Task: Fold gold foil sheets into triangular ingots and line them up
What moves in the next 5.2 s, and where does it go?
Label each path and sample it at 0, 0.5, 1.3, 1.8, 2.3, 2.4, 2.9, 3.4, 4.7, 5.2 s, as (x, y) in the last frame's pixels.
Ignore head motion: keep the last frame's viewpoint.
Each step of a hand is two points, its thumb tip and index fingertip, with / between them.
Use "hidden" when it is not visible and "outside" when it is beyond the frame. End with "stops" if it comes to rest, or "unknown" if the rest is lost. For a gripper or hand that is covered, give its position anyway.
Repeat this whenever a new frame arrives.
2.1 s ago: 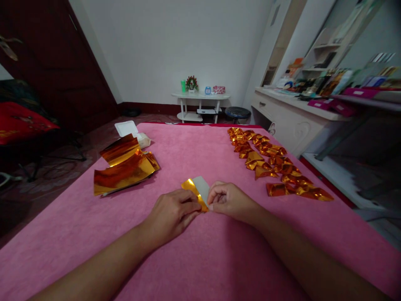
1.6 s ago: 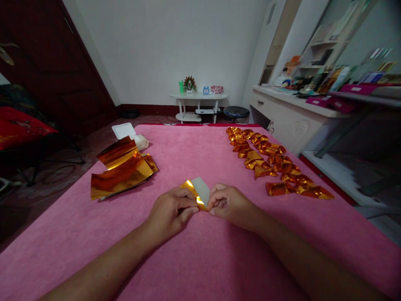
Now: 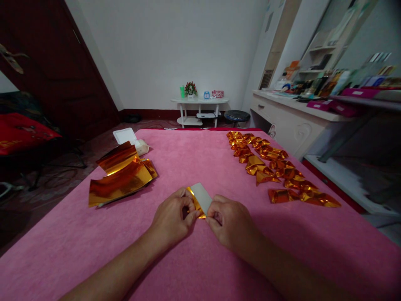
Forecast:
gold foil sheet with white backing: (200, 201) (199, 198) (199, 200) (198, 201) (199, 205) (202, 205) (195, 198) (199, 218) (192, 231) (192, 221)
left hand: (197, 212)/(192, 217) (198, 211)/(192, 216) (196, 211)/(191, 214) (190, 212)/(195, 209) (191, 211)/(188, 190) (192, 211)/(187, 187) (184, 194)/(185, 188) (194, 208)/(191, 202) (199, 207)/(199, 206) (200, 259)/(202, 249)
right hand: (213, 217)/(213, 223) (210, 220)/(200, 215) (209, 223)/(209, 233) (205, 207)/(203, 197) unknown

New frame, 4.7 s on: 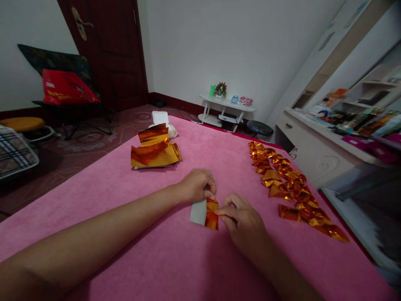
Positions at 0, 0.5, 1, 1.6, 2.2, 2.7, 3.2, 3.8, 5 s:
gold foil sheet with white backing: (206, 213) (209, 205) (207, 200) (206, 200) stops
left hand: (214, 196)/(215, 196) (213, 234)/(214, 228) (204, 222)/(206, 221) (204, 223)/(207, 224) (207, 220)/(211, 217) (205, 216)/(208, 217) (199, 210)/(198, 214) (196, 214)/(198, 218) (194, 209)/(193, 215)
right hand: (225, 214)/(215, 215) (226, 219)/(215, 215) (222, 220)/(211, 209) (219, 208)/(210, 205) (215, 206)/(209, 207) (214, 208)/(210, 203) (216, 215)/(210, 211) (211, 208)/(211, 213) (210, 209)/(212, 215)

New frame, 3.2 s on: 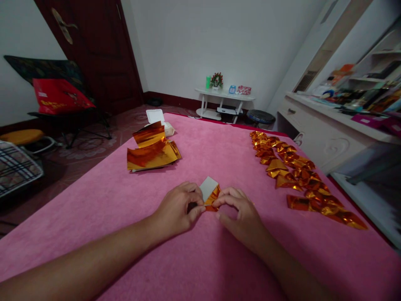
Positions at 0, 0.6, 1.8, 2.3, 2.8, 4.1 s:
left hand: (202, 208)/(202, 213) (199, 213)/(202, 217) (197, 209)/(196, 214) (200, 214)/(206, 214) (207, 219)/(204, 219) (184, 209)/(194, 218)
right hand: (221, 212)/(214, 208) (215, 205)/(216, 211) (214, 206)/(217, 212) (214, 206)/(217, 212) (216, 206)/(218, 209) (198, 209)/(192, 209)

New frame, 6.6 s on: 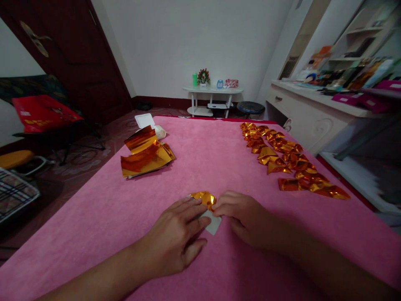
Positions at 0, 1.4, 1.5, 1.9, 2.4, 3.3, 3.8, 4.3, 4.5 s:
left hand: (206, 239)/(215, 222) (207, 220)/(213, 222) (206, 221)/(209, 224) (204, 216)/(204, 225) (207, 216)/(204, 222) (208, 216)/(216, 208) (210, 217)/(219, 213) stops
right hand: (233, 219)/(213, 220) (223, 211)/(214, 218) (223, 212)/(214, 217) (227, 211)/(218, 215) (226, 212)/(218, 217) (225, 211)/(217, 217) (219, 209)/(214, 217) (223, 213)/(209, 214) (215, 216)/(213, 210)

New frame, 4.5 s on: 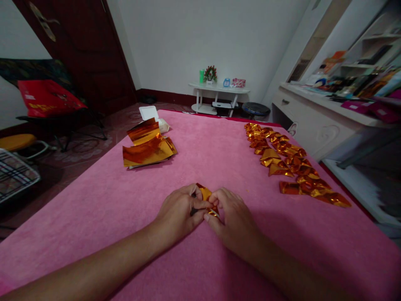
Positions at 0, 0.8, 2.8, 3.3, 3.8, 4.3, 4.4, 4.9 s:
gold foil sheet with white backing: (208, 199) (206, 199) (205, 209) (205, 203) stops
left hand: (208, 212)/(218, 209) (207, 212)/(212, 214) (192, 220)/(203, 221) (190, 219)/(205, 220) (187, 217)/(203, 219) (191, 223)/(208, 218) (193, 224)/(207, 218) (193, 224)/(205, 221)
right hand: (213, 213)/(212, 207) (222, 218)/(211, 216) (214, 229)/(204, 209) (212, 219)/(205, 221) (212, 213)/(213, 221) (213, 214)/(215, 221) (212, 213)/(215, 222) (213, 212)/(213, 219)

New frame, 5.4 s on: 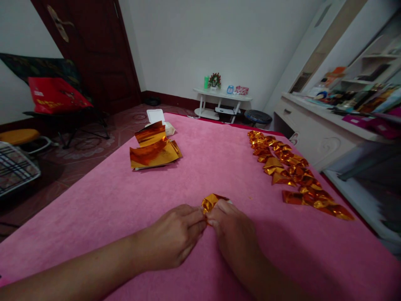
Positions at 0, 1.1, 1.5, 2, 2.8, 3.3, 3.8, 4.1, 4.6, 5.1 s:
gold foil sheet with white backing: (211, 206) (217, 211) (216, 211) (212, 211) (212, 207) (214, 203) (214, 202) (212, 202) (212, 203) (225, 202)
left hand: (203, 233)/(209, 230) (210, 227)/(213, 225) (208, 225)/(211, 224) (202, 219)/(211, 215) (203, 219)/(212, 214) (209, 201)/(205, 207) (208, 200)/(202, 201) (207, 199)/(200, 200) (210, 206)/(208, 201) (226, 207)/(225, 204)
right hand: (212, 217)/(209, 224) (233, 207)/(224, 208) (227, 204)/(224, 201) (227, 218)/(219, 216) (227, 216)/(219, 219) (228, 206)/(226, 214) (229, 207)/(228, 214) (226, 207)/(227, 207) (224, 209)/(224, 209) (229, 206)/(224, 211)

